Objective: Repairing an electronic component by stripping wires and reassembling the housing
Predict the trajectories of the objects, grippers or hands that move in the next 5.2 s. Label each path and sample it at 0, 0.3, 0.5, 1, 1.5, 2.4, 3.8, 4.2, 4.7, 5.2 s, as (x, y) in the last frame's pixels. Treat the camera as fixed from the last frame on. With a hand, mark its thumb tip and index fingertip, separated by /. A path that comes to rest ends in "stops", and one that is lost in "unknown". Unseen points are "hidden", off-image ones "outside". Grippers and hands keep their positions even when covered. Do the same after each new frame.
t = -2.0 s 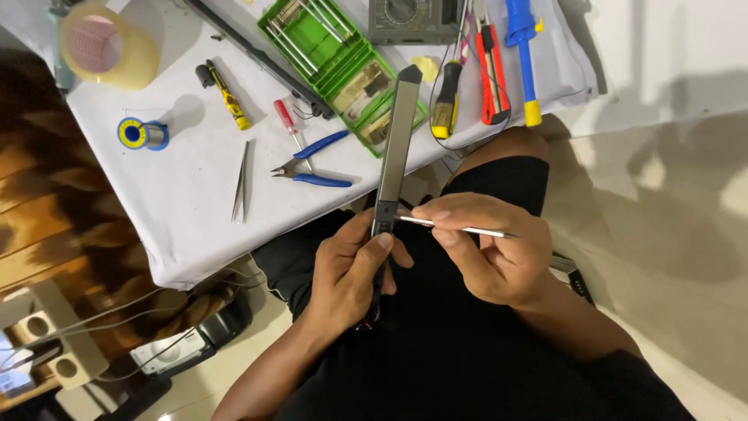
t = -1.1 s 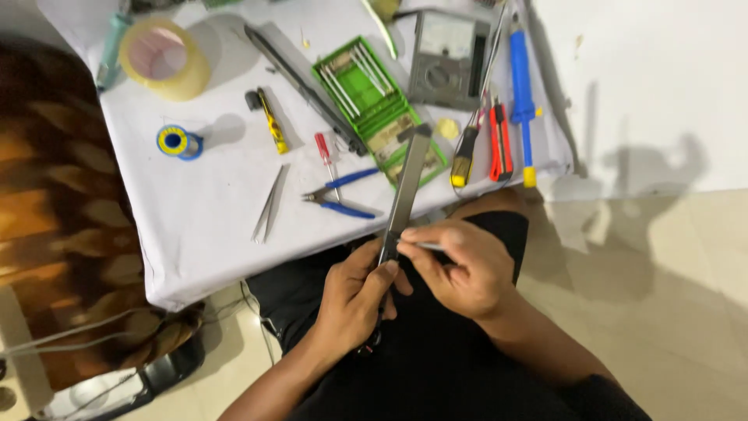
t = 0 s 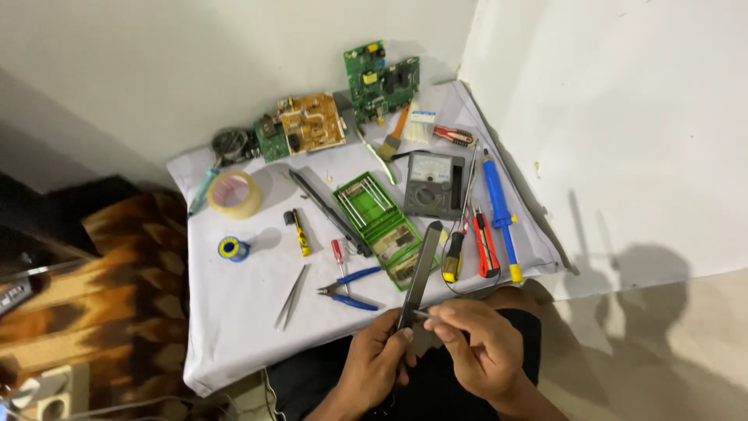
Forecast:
grey hair straightener arm: (410, 306) (391, 298) (382, 294) (406, 286) (402, 304) (388, 308) (308, 302) (304, 302) (300, 294) (246, 309)
thin silver precision screwdriver: (425, 315) (412, 319) (389, 318) hidden hidden (408, 327) hidden hidden hidden (366, 316)
left hand: (408, 329)/(417, 335) (388, 330)/(402, 324) (378, 331)/(392, 312) (405, 311)/(414, 298) (399, 329)/(408, 311) (382, 337)/(396, 336) (349, 317)/(342, 303) (343, 332)/(331, 296) (347, 344)/(317, 295) (303, 343)/(280, 306)
right hand: (435, 326)/(446, 313) (401, 321)/(423, 321) (383, 323)/(399, 321) (398, 315)/(403, 308) (414, 305)/(421, 303) (402, 335)/(405, 308) (400, 345)/(402, 329) (386, 358)/(397, 344) (371, 343)/(371, 335) (372, 324)/(361, 318)

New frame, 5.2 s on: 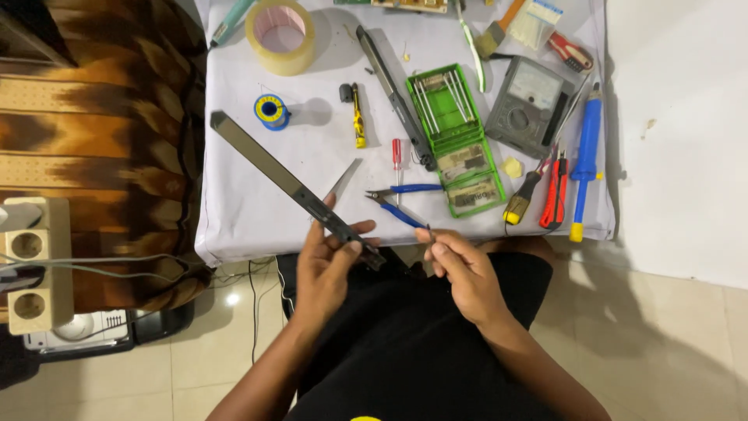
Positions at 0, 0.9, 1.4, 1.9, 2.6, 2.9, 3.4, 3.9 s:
grey hair straightener arm: (298, 192) (303, 182) (363, 201) (344, 196) (402, 207) (368, 190) (347, 194) (334, 186)
thin silver precision screwdriver: (430, 235) (417, 219) (413, 233) (411, 243) (449, 245) (454, 239) (455, 180) (445, 168)
left hand: (359, 247)/(336, 198) (318, 253)/(305, 212) (361, 268)/(358, 228) (349, 266)/(343, 224) (396, 272)/(397, 234) (381, 257)/(375, 218) (368, 257)/(362, 220) (369, 252)/(355, 223)
right hand: (437, 245)/(422, 235) (419, 222)/(419, 216) (410, 235)/(411, 230) (408, 248)/(409, 237) (449, 253)/(446, 241) (457, 246)/(457, 233) (447, 184)/(452, 178) (443, 174)/(441, 164)

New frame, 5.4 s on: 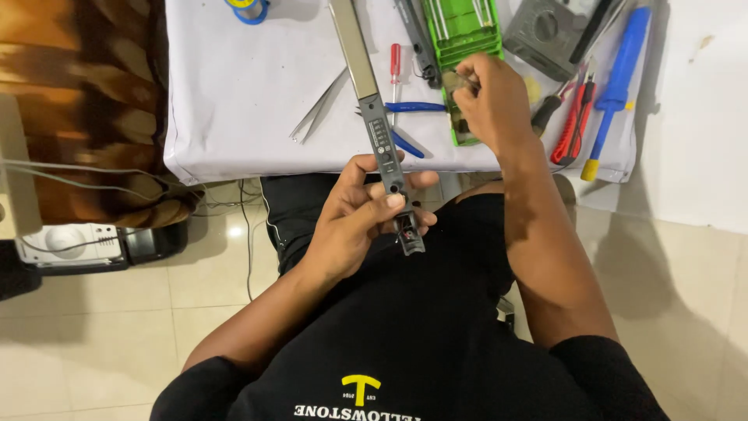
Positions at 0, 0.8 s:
grey hair straightener arm: (373, 111) (349, 128)
thin silver precision screwdriver: (465, 82) (494, 85)
left hand: (400, 201)/(389, 177) (378, 240)/(370, 189)

